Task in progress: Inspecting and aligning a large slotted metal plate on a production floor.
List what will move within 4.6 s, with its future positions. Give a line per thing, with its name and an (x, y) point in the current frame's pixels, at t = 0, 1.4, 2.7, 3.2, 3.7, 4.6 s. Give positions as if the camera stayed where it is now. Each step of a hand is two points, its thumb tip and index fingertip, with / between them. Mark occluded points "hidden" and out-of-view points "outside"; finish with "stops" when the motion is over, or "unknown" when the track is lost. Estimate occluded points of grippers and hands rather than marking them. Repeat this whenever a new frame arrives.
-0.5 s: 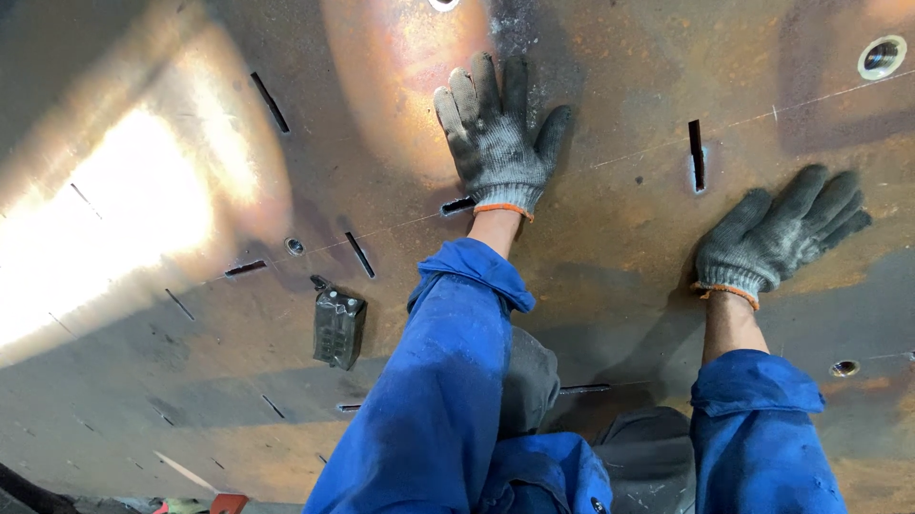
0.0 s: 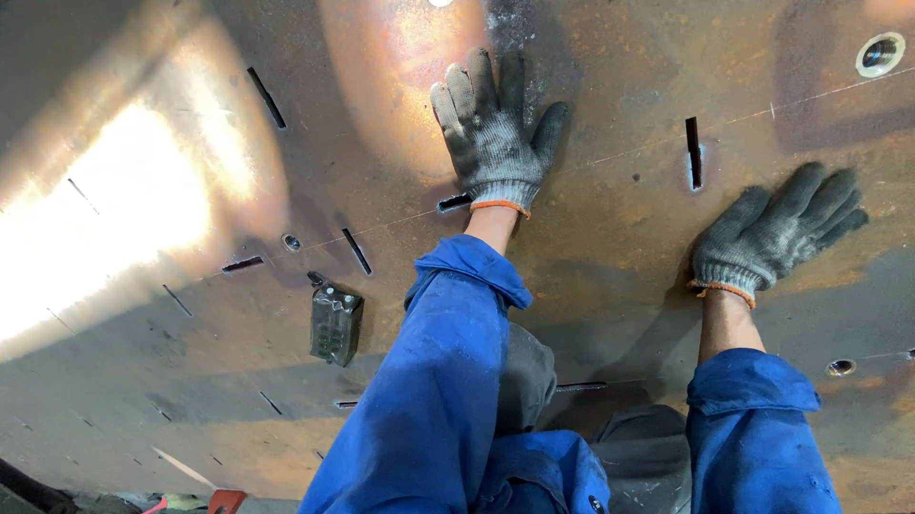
black pouch with clip: (335, 323) (335, 323) (335, 323) (333, 261) (234, 294) (186, 377)
left hand: (560, 110)/(511, 49) (562, 107)/(515, 50) (614, 101)/(586, 68) (417, 265)/(367, 216) (334, 260)/(277, 238) (363, 315)/(327, 287)

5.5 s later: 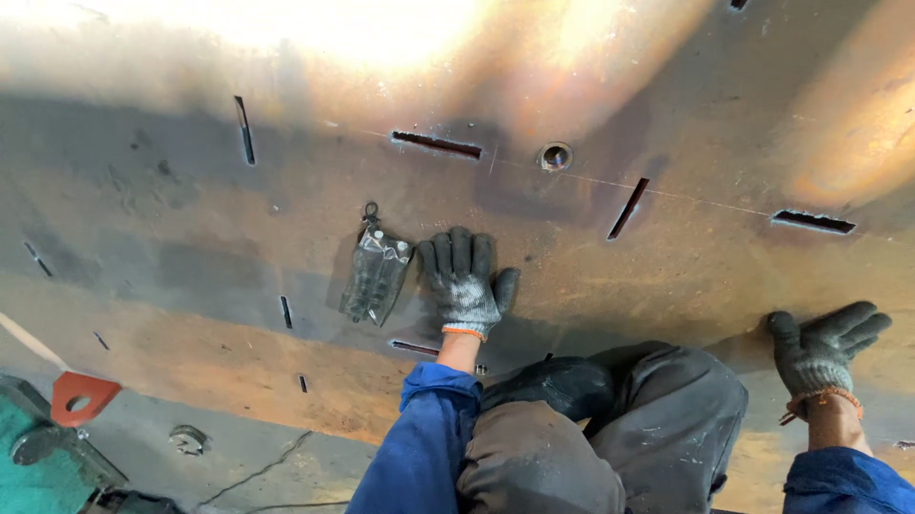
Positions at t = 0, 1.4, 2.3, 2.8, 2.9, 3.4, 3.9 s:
left hand: (514, 272)/(486, 239) (511, 249)/(482, 211) (488, 235)/(451, 201) (487, 231)/(446, 198) (486, 231)/(445, 200) (485, 232)/(441, 204) (489, 235)/(442, 211)
right hand: (772, 320)/(866, 311) (759, 295)/(849, 284) (753, 236)/(854, 205) (756, 210)/(861, 170) (752, 206)/(855, 165) (750, 189)/(850, 143) (742, 178)/(836, 127)

